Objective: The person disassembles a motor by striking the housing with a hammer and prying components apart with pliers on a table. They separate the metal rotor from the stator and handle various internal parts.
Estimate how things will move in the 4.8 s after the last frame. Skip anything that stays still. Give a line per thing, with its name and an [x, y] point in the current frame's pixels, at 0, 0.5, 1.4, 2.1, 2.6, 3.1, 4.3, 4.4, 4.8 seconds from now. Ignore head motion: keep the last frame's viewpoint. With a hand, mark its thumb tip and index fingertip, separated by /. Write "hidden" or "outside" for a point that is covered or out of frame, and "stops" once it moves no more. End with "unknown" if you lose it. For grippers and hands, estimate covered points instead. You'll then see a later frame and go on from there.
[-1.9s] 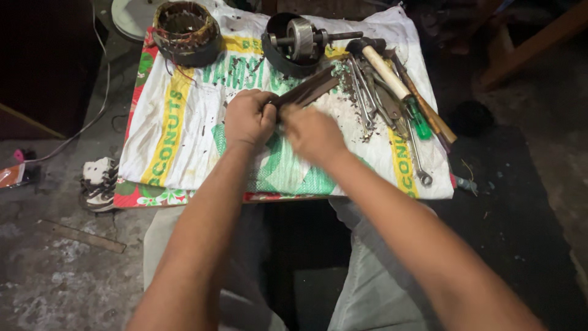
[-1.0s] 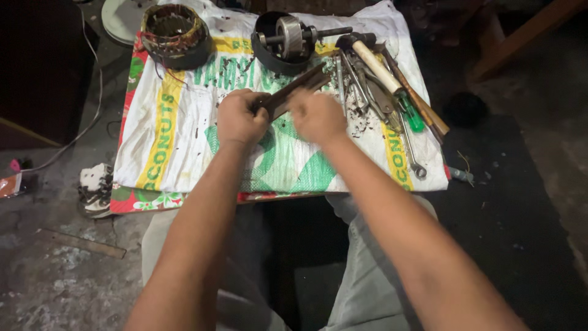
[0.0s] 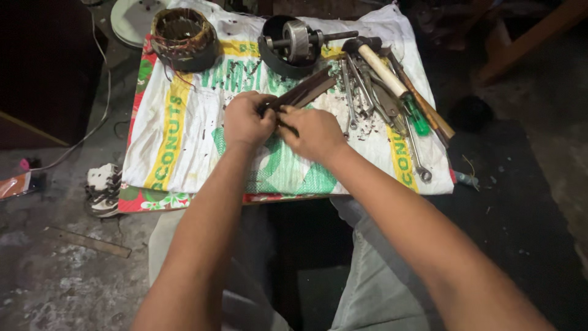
rusty angle iron bar: [296, 95] [289, 101] [292, 98] [295, 95] [291, 97] [293, 100] [297, 87] [304, 85] [304, 85]
left hand: [269, 111]/[273, 98] [271, 112]/[273, 100] [273, 109]/[275, 98] [278, 105]/[271, 107] [275, 108]/[269, 109] [272, 113]/[275, 107] [292, 119]/[281, 114] [304, 130]/[287, 122] [298, 114]/[296, 109]
right hand: [283, 126]/[281, 113] [307, 108]/[307, 92] [315, 100]/[315, 84] [315, 98]/[316, 81] [315, 102]/[316, 84] [309, 101]/[314, 85] [334, 99]/[339, 94] stops

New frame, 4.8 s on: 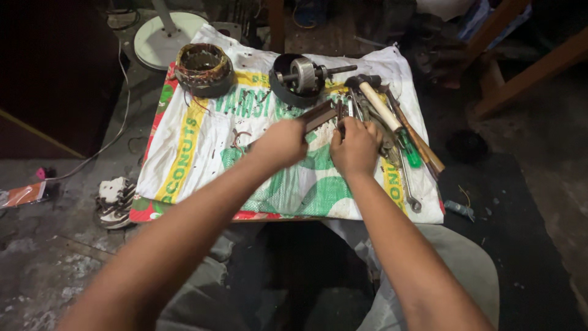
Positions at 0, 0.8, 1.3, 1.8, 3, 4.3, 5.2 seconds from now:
rusty angle iron bar: [312, 120] [294, 125] [240, 134] [204, 131] stops
stator with copper windings: [205, 69] [205, 69] [205, 69] [201, 69] [260, 68] [315, 131] [315, 131]
metal rotor with shaft: [304, 75] [304, 75] [304, 75] [304, 75] [304, 75] [320, 70] [292, 63]
short rusty metal strip: [340, 115] [349, 109] [341, 113] [339, 113] [349, 106] [351, 123] [354, 123]
left hand: [301, 144]/[299, 139] [274, 136]/[272, 129] [228, 132]/[213, 136] [213, 108]/[201, 100] [246, 108]/[253, 97] [317, 84]/[310, 56] [309, 77]/[282, 56]
right hand: [335, 132]/[341, 126] [353, 127]/[354, 114] [348, 131]/[349, 120] [347, 129]/[350, 120] [356, 124]/[358, 114] [349, 129]/[357, 115] [352, 129]/[354, 122]

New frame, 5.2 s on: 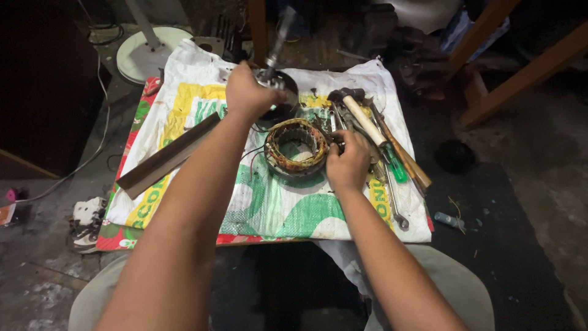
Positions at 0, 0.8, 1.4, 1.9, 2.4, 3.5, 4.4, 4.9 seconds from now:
metal rotor with shaft: [270, 81] [224, 54] [224, 89] [229, 110] [231, 106] [246, 89] [230, 97] [230, 97]
black motor end housing: [278, 99] [278, 99] [278, 99] [278, 99] [278, 99] [278, 99] [321, 89] [299, 80]
left hand: [287, 95]/[260, 74] [237, 68]/[210, 50] [240, 82]/[214, 87] [238, 98]/[213, 105] [244, 97]/[207, 92] [259, 98]/[242, 87] [293, 67]/[283, 44] [282, 75]/[257, 61]
right hand: [333, 146]/[334, 138] [332, 145]/[334, 136] [332, 145]/[334, 136] [332, 146]/[333, 137] [332, 147]/[334, 139] [333, 146]/[334, 137] [345, 134]/[340, 142] [330, 138]/[337, 119]

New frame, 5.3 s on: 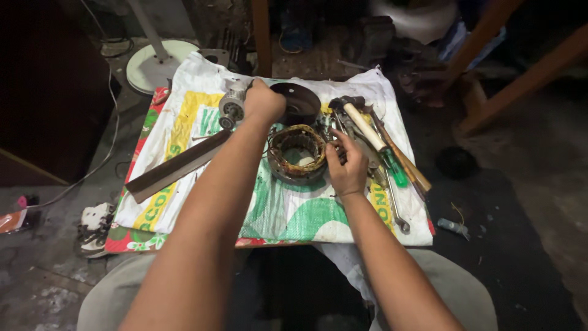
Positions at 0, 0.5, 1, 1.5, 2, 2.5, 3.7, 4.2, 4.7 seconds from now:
metal rotor with shaft: [233, 104] [248, 86] [234, 116] [258, 63] [280, 82] [291, 87] stops
hammer with pale wooden handle: [362, 124] [362, 124] [362, 124] [362, 124] [362, 124] [362, 124] [362, 124] [362, 124] [365, 91]
rusty rod with bent tip: [396, 152] [396, 152] [396, 152] [396, 152] [396, 152] [396, 152] [379, 112] [379, 113] [391, 194]
left hand: [276, 95]/[260, 85] [260, 91]/[243, 78] [248, 101]/[225, 110] [278, 62]/[262, 62] [302, 95]/[276, 78] [306, 106]/[292, 82] [293, 120]/[261, 71] [283, 100]/[271, 85] [301, 100]/[287, 85]
right hand: [328, 145]/[333, 129] [327, 144]/[329, 133] [327, 145]/[327, 135] [327, 146]/[327, 139] [327, 143]/[328, 137] [327, 145]/[328, 138] [364, 141]/[371, 124] [363, 139]/[370, 127] [375, 100]/[374, 111]

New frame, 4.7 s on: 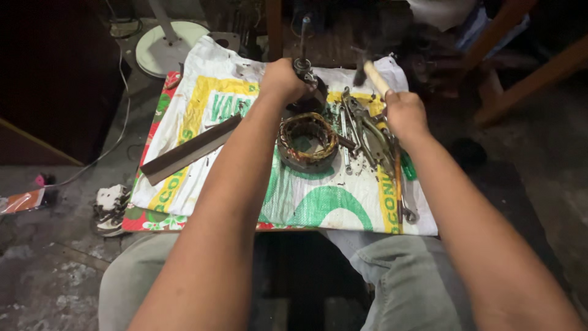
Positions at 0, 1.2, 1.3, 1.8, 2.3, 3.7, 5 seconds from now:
metal rotor with shaft: [304, 77] [303, 75] [303, 75] [301, 74] [302, 77] [305, 79] [263, 79]
black motor end housing: [309, 96] [307, 93] [306, 93] [306, 92] [303, 93] [305, 95] [286, 87]
hammer with pale wooden handle: [377, 79] [338, 53] [332, 70] [330, 65] [374, 32] [331, 81] [347, 104]
left hand: [311, 88]/[298, 72] [311, 89]/[297, 71] [311, 90]/[298, 71] [309, 90]/[296, 72] [302, 81]/[283, 63] [302, 100]/[286, 83] [236, 61]/[233, 63]
right hand: [386, 90]/[384, 101] [362, 74]/[359, 83] [353, 87]/[356, 101] [352, 80]/[359, 101] [396, 58]/[384, 77] [355, 86]/[361, 99] [351, 123]/[353, 132]

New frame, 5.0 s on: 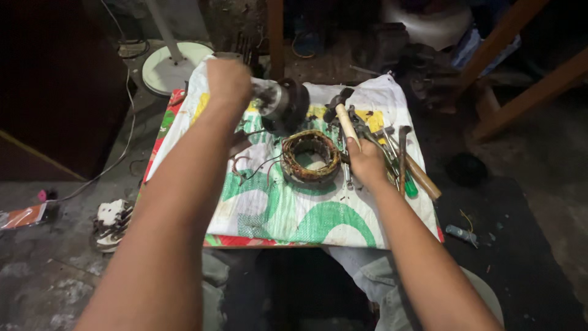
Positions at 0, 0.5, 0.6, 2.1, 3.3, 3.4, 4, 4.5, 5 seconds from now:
metal rotor with shaft: [266, 98] [266, 69] [276, 89] [269, 113] [267, 114] [266, 116] stops
black motor end housing: [288, 106] [277, 51] [284, 58] [275, 78] [268, 76] [267, 78] [262, 79] [269, 82] [270, 82]
hammer with pale wooden handle: [346, 123] [348, 123] [348, 123] [343, 1] [315, 24] [308, 52] [316, 54] [295, 69] [305, 2]
left hand: [241, 82]/[239, 84] [263, 111]/[260, 109] [278, 113]/[275, 110] [277, 124]/[276, 126] [277, 124]/[272, 126] [277, 124]/[273, 125] [275, 123]/[272, 126] [275, 121]/[276, 125] [278, 126]/[276, 127]
right hand: [352, 140]/[354, 149] [352, 139]/[353, 151] [352, 140]/[353, 150] [345, 34]/[342, 53] [330, 57]/[341, 74] [336, 74]/[343, 88] [341, 81]/[346, 102] [307, 87]/[324, 98] [315, 34]/[327, 58]

